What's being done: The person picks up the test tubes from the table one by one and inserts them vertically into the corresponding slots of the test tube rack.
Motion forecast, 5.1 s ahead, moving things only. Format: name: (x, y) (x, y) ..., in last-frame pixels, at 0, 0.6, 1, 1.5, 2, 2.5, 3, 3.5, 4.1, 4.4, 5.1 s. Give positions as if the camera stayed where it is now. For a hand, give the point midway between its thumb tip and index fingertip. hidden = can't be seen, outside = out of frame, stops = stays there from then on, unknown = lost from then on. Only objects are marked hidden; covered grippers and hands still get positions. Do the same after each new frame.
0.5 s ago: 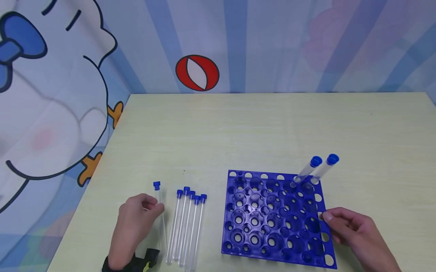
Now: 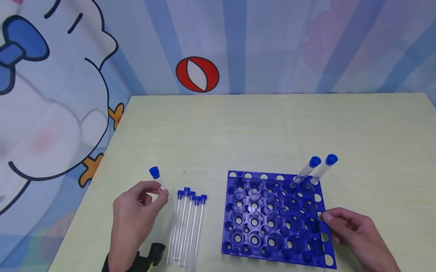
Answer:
clear test tube with blue cap: (166, 193) (184, 182) (199, 176) (218, 169) (236, 166) (256, 156) (271, 156) (278, 158) (283, 165) (285, 167) (285, 170)
left hand: (168, 184) (187, 177) (201, 171) (217, 166) (236, 163) (253, 152) (266, 152) (274, 156) (280, 161) (282, 164) (282, 169)

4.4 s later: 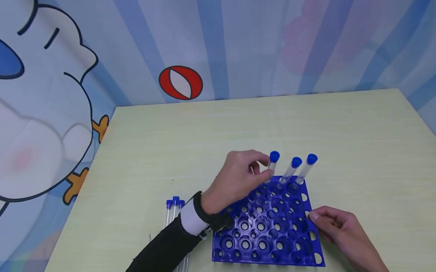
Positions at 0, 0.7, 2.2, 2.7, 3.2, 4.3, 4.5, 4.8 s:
clear test tube with blue cap: (168, 214) (168, 214) (168, 214) (168, 214) (168, 214) (167, 234) stops
left hand: (268, 166) (267, 170) (225, 179) (182, 193) (171, 209) (171, 214) stops

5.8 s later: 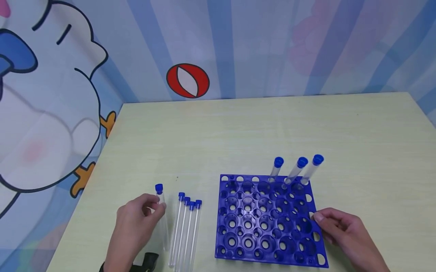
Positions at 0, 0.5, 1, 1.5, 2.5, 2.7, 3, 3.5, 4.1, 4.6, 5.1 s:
clear test tube with blue cap: (163, 217) (156, 204) (163, 197) (178, 184) (220, 166) (225, 165) (232, 164) (245, 164) (253, 167) (255, 170) (255, 173)
left hand: (167, 197) (158, 193) (162, 188) (176, 176) (218, 163) (222, 161) (229, 159) (242, 158) (251, 161) (253, 164) (254, 169)

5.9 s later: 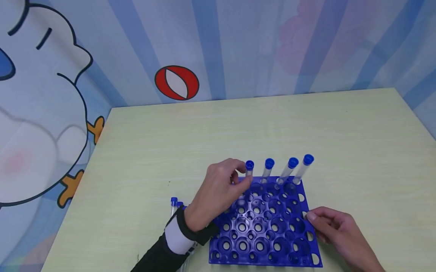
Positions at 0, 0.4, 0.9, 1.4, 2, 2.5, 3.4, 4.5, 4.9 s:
clear test tube with blue cap: (173, 207) (173, 207) (173, 207) (173, 207) (173, 207) (167, 233) (163, 214) (160, 195) (168, 190)
left hand: (247, 172) (245, 173) (229, 180) (194, 190) (171, 209) (172, 217) (168, 199) (163, 188) (170, 185)

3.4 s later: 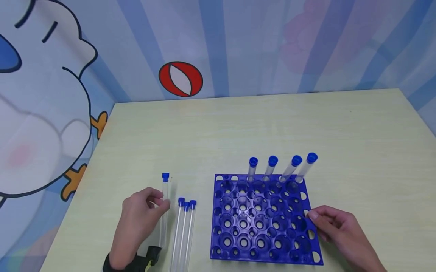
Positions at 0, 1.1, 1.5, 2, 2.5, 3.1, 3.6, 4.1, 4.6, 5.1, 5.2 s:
clear test tube with blue cap: (164, 210) (161, 191) (169, 186) (180, 182) (194, 173) (212, 161) (226, 161) (232, 166) (233, 169) (234, 172) (234, 172)
left hand: (170, 195) (165, 184) (172, 181) (182, 177) (195, 171) (211, 161) (225, 160) (230, 164) (232, 168) stops

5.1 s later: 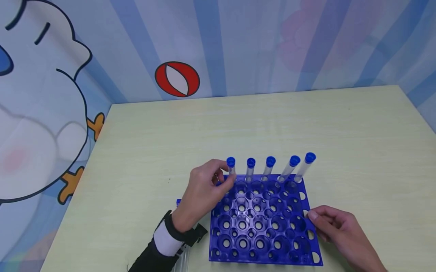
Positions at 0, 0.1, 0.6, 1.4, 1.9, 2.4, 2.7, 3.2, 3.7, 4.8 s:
clear test tube with blue cap: (178, 202) (178, 202) (178, 202) (178, 202) (178, 202) (178, 202) (177, 235) (176, 235) (175, 236) (171, 223)
left hand: (231, 171) (231, 171) (230, 172) (211, 177) (177, 197) (182, 209) (184, 211) (182, 210) (183, 212) (174, 198)

